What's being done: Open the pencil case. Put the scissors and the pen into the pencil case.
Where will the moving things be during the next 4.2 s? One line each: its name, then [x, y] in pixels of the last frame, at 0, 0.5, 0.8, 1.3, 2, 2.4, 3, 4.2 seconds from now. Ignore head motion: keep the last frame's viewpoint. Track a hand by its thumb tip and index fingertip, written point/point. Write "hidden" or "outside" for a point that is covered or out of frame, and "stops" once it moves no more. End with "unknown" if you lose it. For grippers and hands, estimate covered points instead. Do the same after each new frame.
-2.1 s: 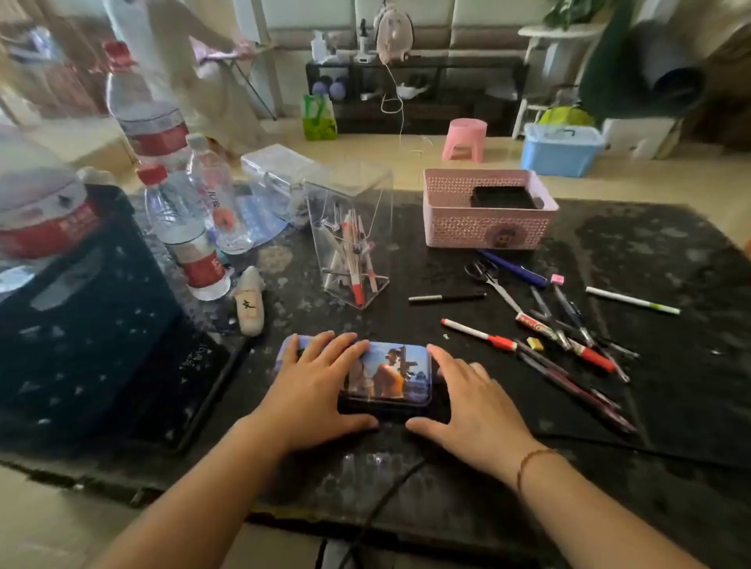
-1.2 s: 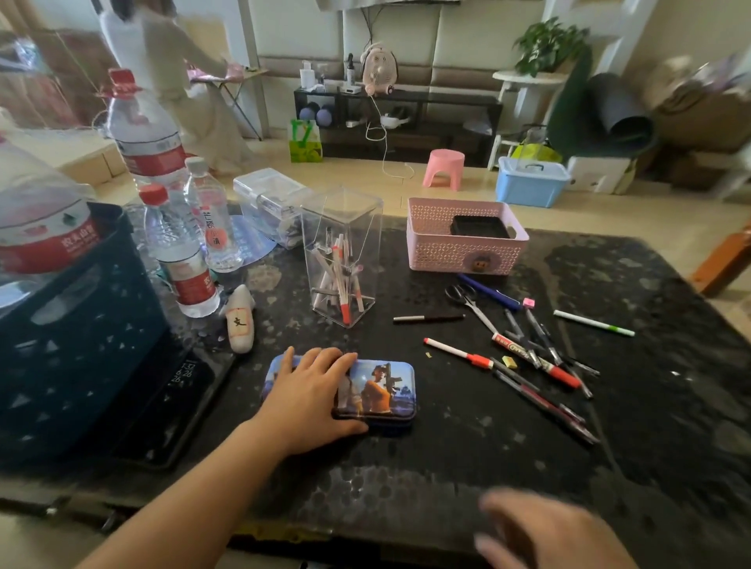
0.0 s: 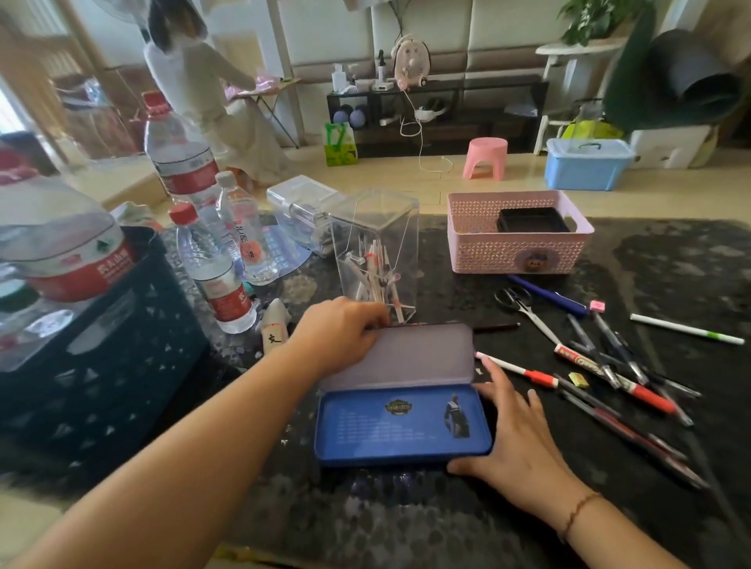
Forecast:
blue tin pencil case with hinged lid: [401, 397] [399, 395] [397, 397] [387, 392] [401, 391] [405, 379] stops
blue inner tray: [402, 424] [402, 424] [405, 424] [470, 425] [429, 496] [429, 485] [425, 480] [425, 480]
black-handled scissors: [526, 311] [526, 311] [526, 311] [526, 311] [526, 311] [526, 311] [522, 302] [375, 417]
left hand: [374, 327]/[387, 321] [401, 408]/[395, 351] [395, 475]/[394, 376] [374, 471]/[364, 363] [421, 483]/[393, 417] [418, 456]/[395, 406] [353, 418]/[328, 377] [349, 403]/[346, 377]
right hand: [441, 461]/[485, 346] [453, 476]/[444, 456] [445, 451]/[440, 450] [542, 437]/[534, 436] [490, 520]/[495, 523] [511, 476]/[509, 464] [529, 310]/[542, 307] [371, 411]/[373, 403]

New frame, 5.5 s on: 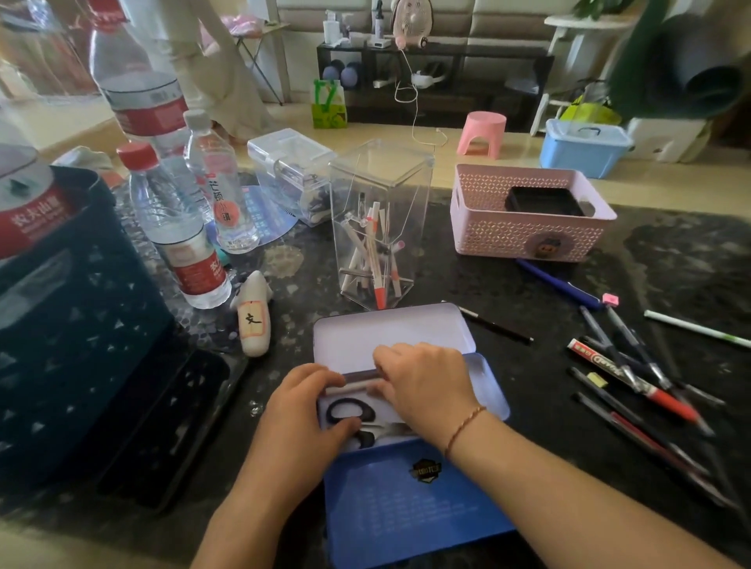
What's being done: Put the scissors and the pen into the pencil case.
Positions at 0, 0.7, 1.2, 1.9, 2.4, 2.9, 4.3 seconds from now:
white pen with red cap: [361, 382] [378, 379] stops
thin dark pen with silver cap: [493, 325] [496, 289] [405, 384] [400, 387] [424, 386] stops
thick blue pen: [560, 285] [560, 285] [560, 285] [560, 285] [560, 285] [556, 280] [415, 403]
left hand: [359, 417]/[350, 380] [371, 409]/[367, 378] [362, 402]/[359, 388] [372, 404]/[374, 395] [389, 398]/[385, 390] [382, 399]/[378, 382] [401, 419]/[402, 405]
right hand: [372, 396]/[392, 378] [516, 302]/[520, 300] [425, 393]/[436, 383] [411, 374]/[421, 370] [667, 337]/[667, 336] [559, 283]/[566, 283] [441, 402]/[440, 396]

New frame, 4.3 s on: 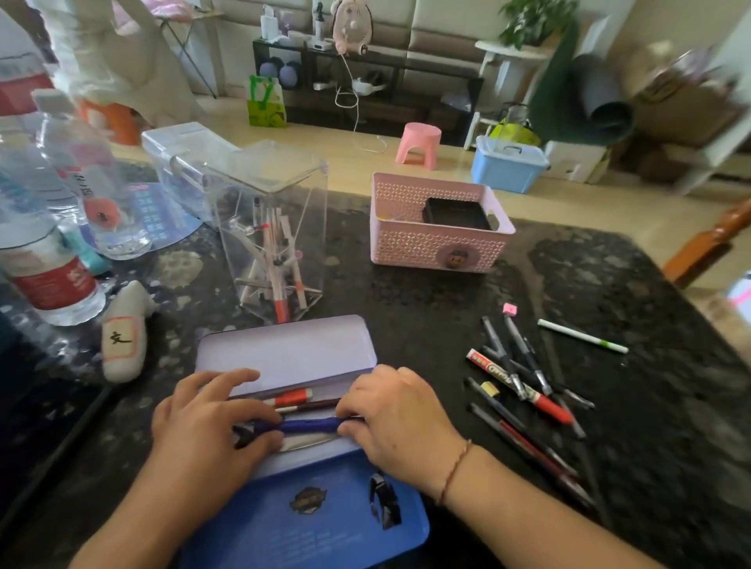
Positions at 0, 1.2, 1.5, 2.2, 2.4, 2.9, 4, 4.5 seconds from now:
thick blue pen: [305, 426] [320, 422] stops
small pink eraser: [509, 309] [396, 330] [379, 348] [340, 388] [338, 393] [326, 392] stops
small yellow eraser: [489, 388] [489, 388] [489, 388] [489, 388] [489, 388] [489, 388] [345, 391] [343, 390]
left hand: [288, 445]/[285, 431] [316, 428]/[318, 403] [308, 420]/[318, 401] [305, 416]/[308, 385] [304, 415]/[307, 382] [314, 422]/[314, 390] [333, 430]/[329, 387] [337, 438]/[329, 409]
right hand: [331, 424]/[333, 417] [405, 331]/[380, 319] [368, 388]/[321, 389] [330, 388]/[348, 384] [332, 374]/[338, 374] [324, 367]/[338, 380] [358, 383]/[349, 383] [356, 383]/[349, 383]

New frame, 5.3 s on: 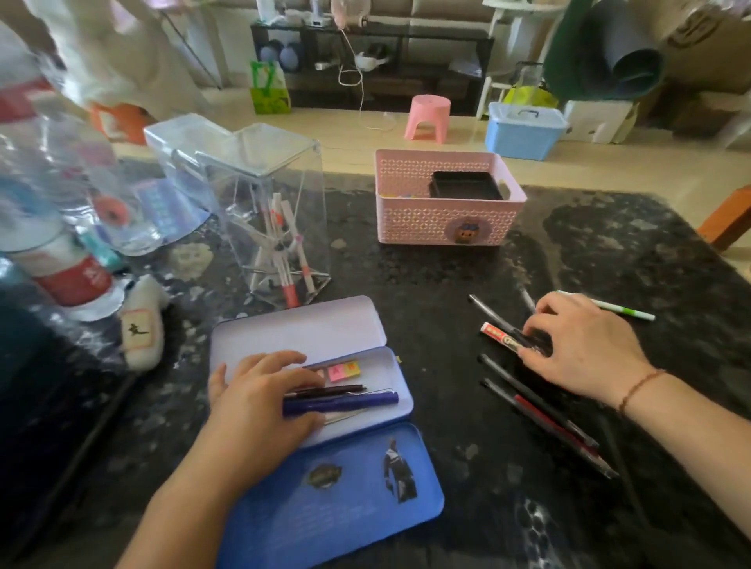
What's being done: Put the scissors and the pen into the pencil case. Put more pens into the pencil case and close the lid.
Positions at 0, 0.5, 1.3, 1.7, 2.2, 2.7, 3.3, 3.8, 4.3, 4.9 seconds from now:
blue inner tray: [329, 499] [329, 499] [329, 499] [329, 499] [318, 508] [319, 489] [287, 422] [286, 415] [281, 412] [417, 457]
red and white marker: [510, 343] [516, 347] [323, 433] [343, 428] [340, 430] hidden hidden hidden hidden hidden
left hand: [327, 414]/[327, 379] [299, 414]/[303, 377] [279, 408]/[281, 368] [300, 433]/[297, 360] [291, 414]/[297, 373] [209, 385]/[213, 388] [219, 400]/[217, 403] [219, 384]/[219, 386] [331, 414]/[295, 350] [358, 446]/[302, 390]
right hand: [514, 352]/[524, 337] [516, 365]/[529, 353] [352, 413]/[329, 414] [391, 397]/[386, 398] [392, 425]/[422, 432] [429, 423]/[460, 450] [396, 357]/[418, 380] [399, 356]/[417, 382] [355, 375]/[359, 336] [352, 401]/[361, 350]

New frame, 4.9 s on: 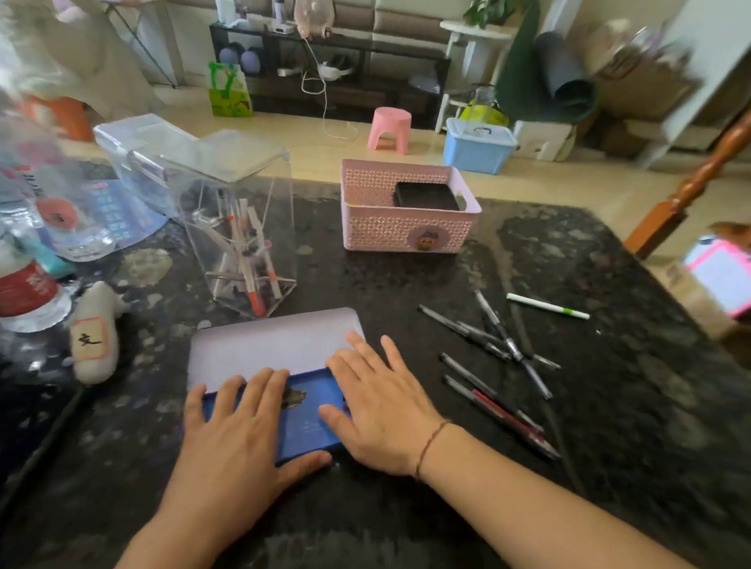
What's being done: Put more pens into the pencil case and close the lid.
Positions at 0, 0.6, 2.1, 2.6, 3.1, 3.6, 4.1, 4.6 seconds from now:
clear black gel pen: [489, 391] [473, 377] [374, 407] stops
clear black gel pen: hidden hidden hidden [472, 304] [372, 414] stops
clear black gel pen: [507, 345] [507, 345] [507, 345] [507, 345] [507, 345] [506, 344] [416, 408] [373, 426]
left hand: [328, 445]/[270, 395] [413, 492]/[349, 418] [425, 483]/[405, 405] [380, 412]/[354, 342] [327, 428]/[333, 417] [351, 435]/[351, 417] [326, 414]/[332, 405] [342, 436]/[339, 418]
right hand: [321, 402]/[330, 353] [478, 382]/[481, 385] [516, 323]/[526, 339] [487, 333]/[496, 341] [388, 425]/[405, 396] [538, 353]/[538, 350] [449, 424]/[452, 406] [388, 439]/[400, 405]

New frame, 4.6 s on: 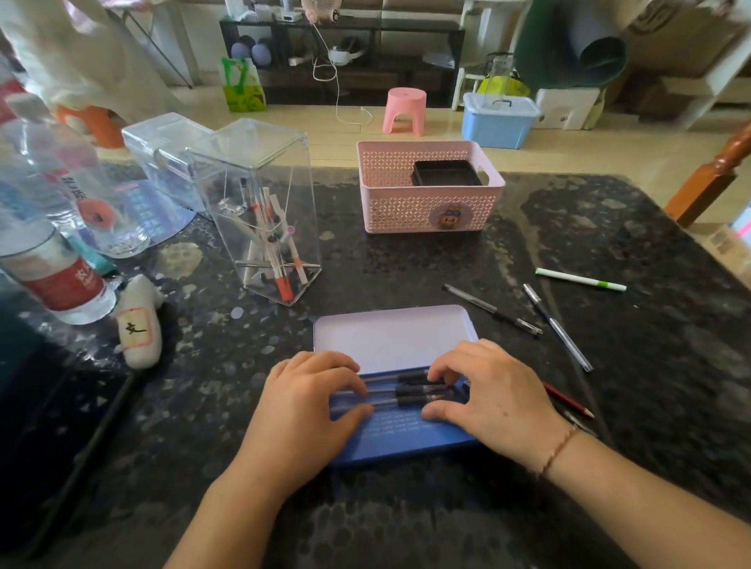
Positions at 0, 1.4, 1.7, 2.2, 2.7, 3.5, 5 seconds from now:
clear black gel pen: [401, 391] [438, 371] [426, 375] [406, 382] [385, 390] [402, 389] hidden
clear black gel pen: [405, 401] [409, 425] [409, 425] [409, 425] [415, 418] [417, 409] hidden
clear black gel pen: [493, 310] [493, 310] [493, 310] [493, 310] [493, 310] [493, 310] [366, 406]
left hand: [375, 411]/[371, 394] [367, 393]/[363, 384] [369, 389]/[357, 384] [325, 374]/[331, 361] [376, 398]/[372, 386] [387, 418]/[380, 404] [361, 412]/[353, 406]
right hand: [419, 414]/[430, 381] [500, 352]/[494, 349] [435, 321]/[430, 327] [334, 395]/[341, 396] [442, 415]/[445, 406] [446, 412]/[453, 397] [381, 397]/[378, 396]

